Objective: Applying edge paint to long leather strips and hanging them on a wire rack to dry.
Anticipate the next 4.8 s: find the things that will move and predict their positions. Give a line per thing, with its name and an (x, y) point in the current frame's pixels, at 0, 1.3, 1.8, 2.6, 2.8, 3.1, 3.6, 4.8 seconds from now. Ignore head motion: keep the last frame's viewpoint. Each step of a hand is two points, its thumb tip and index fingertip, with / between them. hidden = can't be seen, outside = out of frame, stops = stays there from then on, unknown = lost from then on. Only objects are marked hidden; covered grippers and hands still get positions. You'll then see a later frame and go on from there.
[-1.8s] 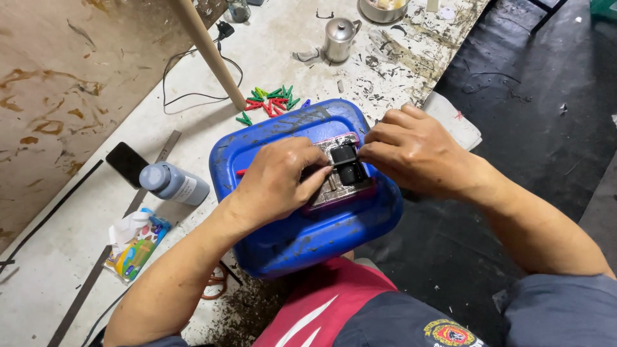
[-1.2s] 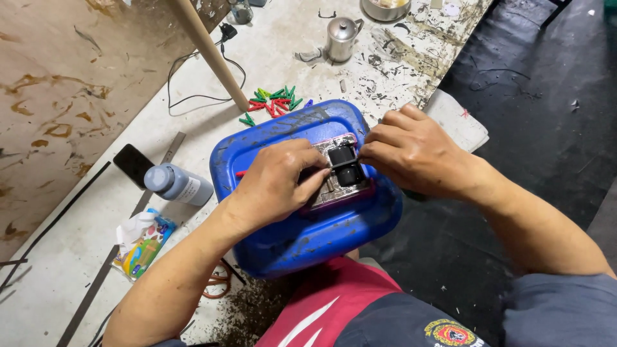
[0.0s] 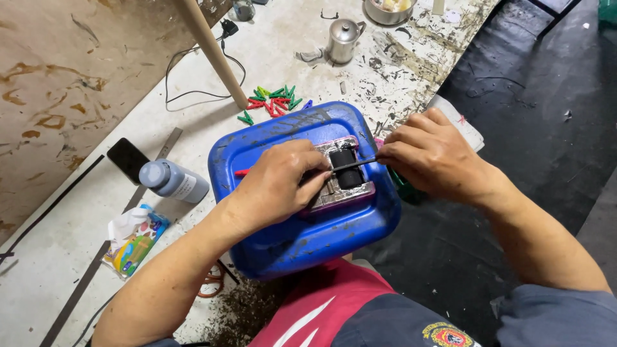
long black leather strip: (351, 165) (347, 165) (350, 164) (338, 168) (353, 165) (338, 170) stops
right hand: (377, 160)/(383, 154) (364, 163)/(369, 156) (377, 160)/(382, 156) (340, 163)/(350, 161) (378, 158)/(383, 155) (341, 165)/(353, 164) stops

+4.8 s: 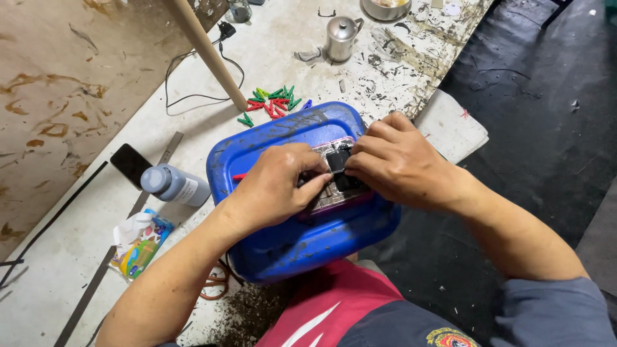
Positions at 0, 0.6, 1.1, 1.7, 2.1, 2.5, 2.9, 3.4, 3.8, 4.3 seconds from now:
long black leather strip: (338, 172) (340, 170) (339, 172) (345, 170) (339, 172) (350, 168) (355, 167) (353, 167) (338, 173) (338, 174)
right hand: (343, 167)/(355, 165) (346, 166)/(358, 163) (343, 167)/(357, 164) (356, 165)/(367, 163) (345, 168)/(359, 164) (371, 161)/(378, 155) (387, 157)/(396, 156) (378, 159)/(387, 156) (338, 169)/(352, 167) (341, 169)/(353, 168)

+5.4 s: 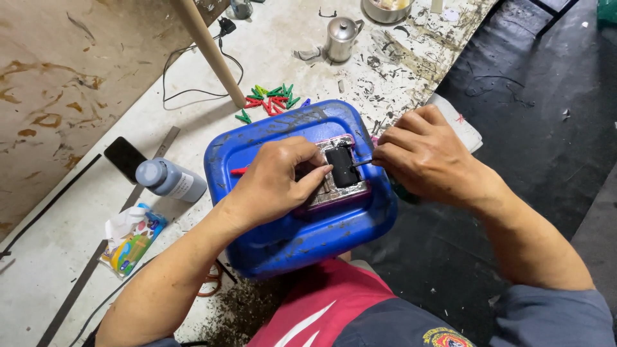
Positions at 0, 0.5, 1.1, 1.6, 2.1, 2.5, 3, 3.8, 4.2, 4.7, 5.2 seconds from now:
long black leather strip: (364, 163) (430, 181) (466, 303) outside outside outside outside outside outside outside hidden
left hand: (327, 171)/(323, 169) (375, 217)/(357, 228) (475, 304)/(473, 313) outside outside outside outside outside outside outside unknown
right hand: (368, 157)/(380, 156) (434, 183)/(449, 182) (484, 307)/(484, 303) outside outside/(423, 345) (308, 279)/(301, 277) (302, 254)/(289, 249) (288, 284)/(272, 288) (280, 286)/(258, 287) (288, 274)/(271, 267) (300, 290)/(281, 281)

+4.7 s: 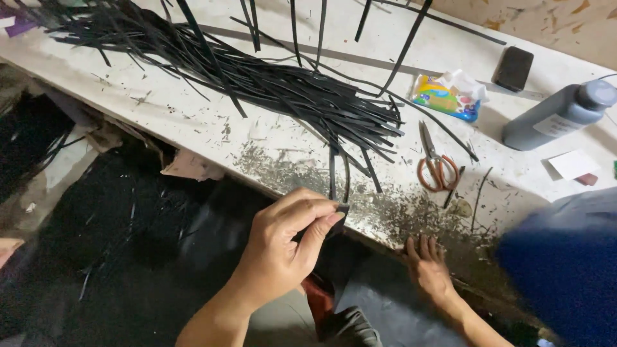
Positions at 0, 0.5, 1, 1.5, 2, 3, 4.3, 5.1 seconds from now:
long black leather strip: (342, 212) (344, 207) (373, 119) outside outside hidden hidden hidden
right hand: (408, 261)/(411, 239) (405, 280)/(403, 255) (386, 215)/(381, 210) outside unknown

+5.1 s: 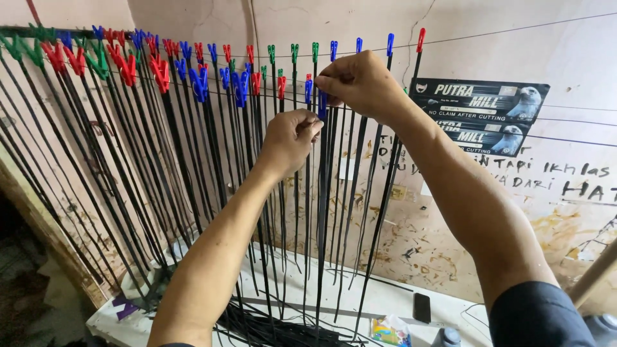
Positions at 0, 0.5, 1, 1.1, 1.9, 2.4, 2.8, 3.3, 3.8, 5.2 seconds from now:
left hand: (320, 126)/(323, 125) (314, 129)/(316, 141) (319, 184)/(321, 172) (324, 200)/(327, 197) outside outside outside outside outside unknown
right hand: (318, 85)/(317, 86) (316, 87)/(318, 89) (319, 91)/(327, 90) (323, 92)/(331, 81) (373, 325)/(373, 328) outside outside outside outside outside

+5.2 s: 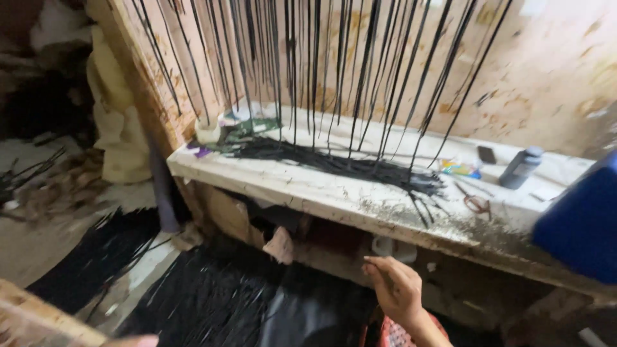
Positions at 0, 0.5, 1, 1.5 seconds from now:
right hand: (369, 268)/(369, 263) (254, 280)/(258, 277) outside unknown

